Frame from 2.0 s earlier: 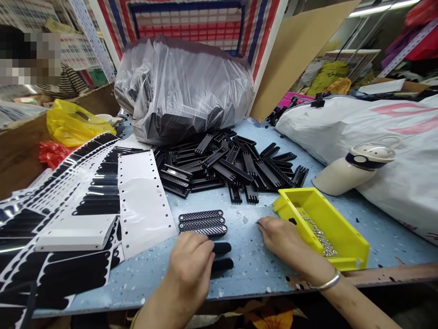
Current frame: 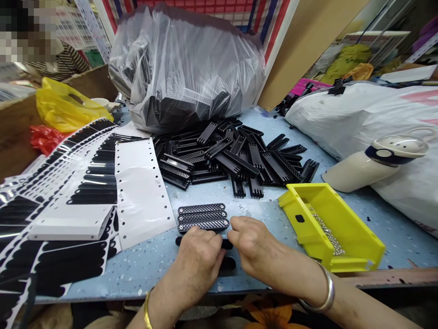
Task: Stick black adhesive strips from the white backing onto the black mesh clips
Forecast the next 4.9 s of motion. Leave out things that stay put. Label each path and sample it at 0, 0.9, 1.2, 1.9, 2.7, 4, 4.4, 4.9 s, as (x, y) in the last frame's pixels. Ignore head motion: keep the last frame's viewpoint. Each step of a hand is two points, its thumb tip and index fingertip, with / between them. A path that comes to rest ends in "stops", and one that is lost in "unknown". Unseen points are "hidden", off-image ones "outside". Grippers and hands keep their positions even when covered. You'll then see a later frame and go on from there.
thin black pick tool: hidden (238, 240) (249, 221) (257, 217) stops
black clip with glossy strip: (204, 243) (204, 243) (203, 243) (205, 244) (210, 245) (211, 246) stops
left hand: (219, 246)/(221, 253) (219, 246)/(220, 256) (218, 246)/(218, 256) (218, 245)/(219, 254) (199, 243)/(208, 255) stops
right hand: (248, 245)/(233, 254) (239, 236)/(242, 243) (258, 220)/(248, 220) (231, 241)/(233, 252) (227, 236)/(234, 249) (229, 236)/(236, 247) (229, 236)/(237, 246) (230, 232)/(235, 248)

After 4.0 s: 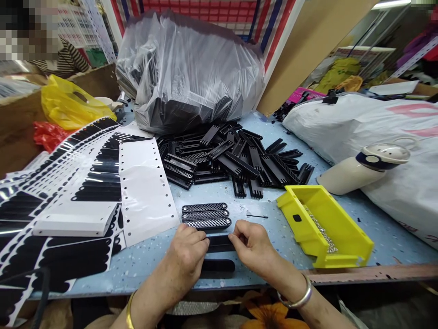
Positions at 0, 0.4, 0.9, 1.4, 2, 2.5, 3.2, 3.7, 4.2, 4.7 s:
black clip with glossy strip: (215, 243) (215, 244) (218, 244) (218, 248) (221, 248) (210, 253) (192, 251) (191, 253) (210, 251) (207, 256)
black clip with glossy strip: (216, 267) (216, 267) (216, 267) (216, 267) (216, 267) (216, 267) (216, 267) (216, 267) (216, 267) (207, 259)
black mesh clip: (207, 224) (207, 224) (207, 224) (207, 224) (207, 224) (207, 224) (207, 224) (179, 231) (172, 257) (172, 257)
left hand: (205, 242)/(212, 252) (205, 241)/(213, 252) (204, 241)/(213, 253) (203, 241)/(210, 253) (211, 232)/(209, 235) (202, 269)/(198, 252) (178, 241)/(183, 240) (186, 240)/(194, 243) (187, 240)/(194, 247) (180, 264)/(189, 243)
right hand: (231, 234)/(239, 244) (232, 234)/(239, 244) (233, 230)/(237, 246) (234, 225)/(235, 242) (231, 233)/(229, 244) (218, 232)/(223, 236) (208, 227)/(217, 236) (194, 232)/(207, 241) (232, 233)/(238, 246) (229, 268)/(224, 247)

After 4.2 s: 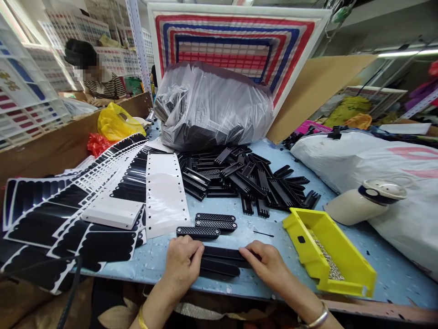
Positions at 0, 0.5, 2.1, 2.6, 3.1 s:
white backing sheet with black dots: (165, 193) (165, 193) (166, 208) (168, 243) (168, 280)
black adhesive strip: hidden hidden (164, 156) (180, 210) (180, 250)
left hand: (198, 245)/(204, 254) (190, 267)/(199, 249) (147, 173)/(142, 172) (149, 215)/(150, 194) (141, 262)/(139, 234)
right hand: (239, 246)/(244, 260) (234, 279)/(231, 259) (167, 197)/(169, 197) unknown

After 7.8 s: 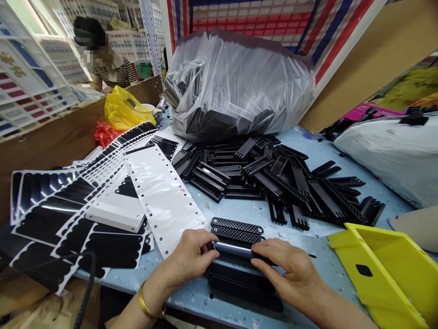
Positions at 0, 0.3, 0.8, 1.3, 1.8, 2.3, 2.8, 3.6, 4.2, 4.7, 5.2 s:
black mesh clip: (236, 257) (236, 257) (236, 257) (236, 257) (236, 257) (238, 255) (242, 257) (244, 257) (247, 257) (246, 259) (246, 261)
black adhesive strip: (235, 249) (234, 249) (232, 249) (232, 250) (232, 252) (232, 251) (236, 252) (238, 254) (242, 254) stops
left hand: (217, 253)/(224, 248) (217, 253)/(224, 247) (217, 252)/(224, 249) (216, 252)/(223, 249) (219, 246)/(219, 248) (221, 241)/(218, 251) (224, 242)/(219, 251) (224, 244)/(219, 252) (225, 244)/(218, 254) (224, 244)/(217, 254) (228, 243)/(217, 254)
right hand: (257, 253)/(248, 254) (255, 252)/(247, 254) (254, 252)/(246, 255) (252, 254)/(246, 256) (251, 255)/(247, 261) (249, 257)/(245, 259) (249, 259)/(244, 259) (253, 262)/(243, 257) (264, 251)/(254, 258) (263, 255)/(267, 273) (262, 252)/(263, 265)

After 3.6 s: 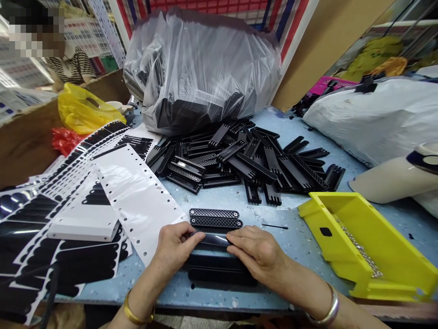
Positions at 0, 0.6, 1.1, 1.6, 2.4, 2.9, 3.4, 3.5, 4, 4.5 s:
black mesh clip: (215, 242) (218, 242) (219, 241) (220, 241) (222, 239) (217, 233) stops
white backing sheet with black dots: (135, 196) (135, 196) (135, 196) (135, 196) (135, 196) (135, 196) (135, 196) (127, 204) (128, 199) (126, 190)
black adhesive strip: (215, 239) (217, 239) (219, 237) (220, 237) (222, 236) (217, 231) stops
white sheet of black adhesive strips: (90, 207) (90, 207) (90, 207) (90, 207) (90, 207) (90, 207) (95, 198) (95, 207) (104, 203) (105, 200)
left hand: (202, 233)/(199, 241) (202, 233)/(197, 243) (202, 233)/(196, 244) (206, 231)/(197, 243) (217, 236)/(201, 234) (140, 206)/(140, 203) (110, 218)/(97, 204) (113, 237)/(98, 212) (104, 215)/(102, 198) (118, 215)/(107, 215)
right hand: (229, 245)/(220, 241) (238, 233)/(231, 241) (239, 236)/(244, 252) (237, 234)/(239, 245) (231, 235)/(233, 247) unknown

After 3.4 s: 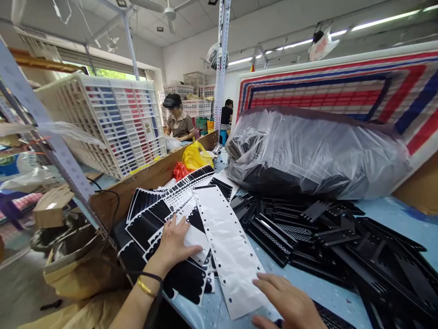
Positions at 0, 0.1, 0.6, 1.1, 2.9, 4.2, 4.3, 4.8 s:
white backing sheet with black dots: (228, 245) (224, 244) (226, 240) (227, 232) (226, 209) stops
white sheet of black adhesive strips: (195, 224) (194, 231) (198, 231) (200, 229) (208, 272) (198, 232) (196, 238) (197, 249)
black adhesive strip: hidden hidden hidden hidden hidden (198, 264) (198, 269) (202, 279)
left hand: (199, 247)/(191, 228) (198, 266)/(191, 236) (193, 240)/(195, 225) (204, 247)/(196, 242) outside (185, 266)/(181, 250) (185, 274)/(181, 259) (185, 287)/(184, 292)

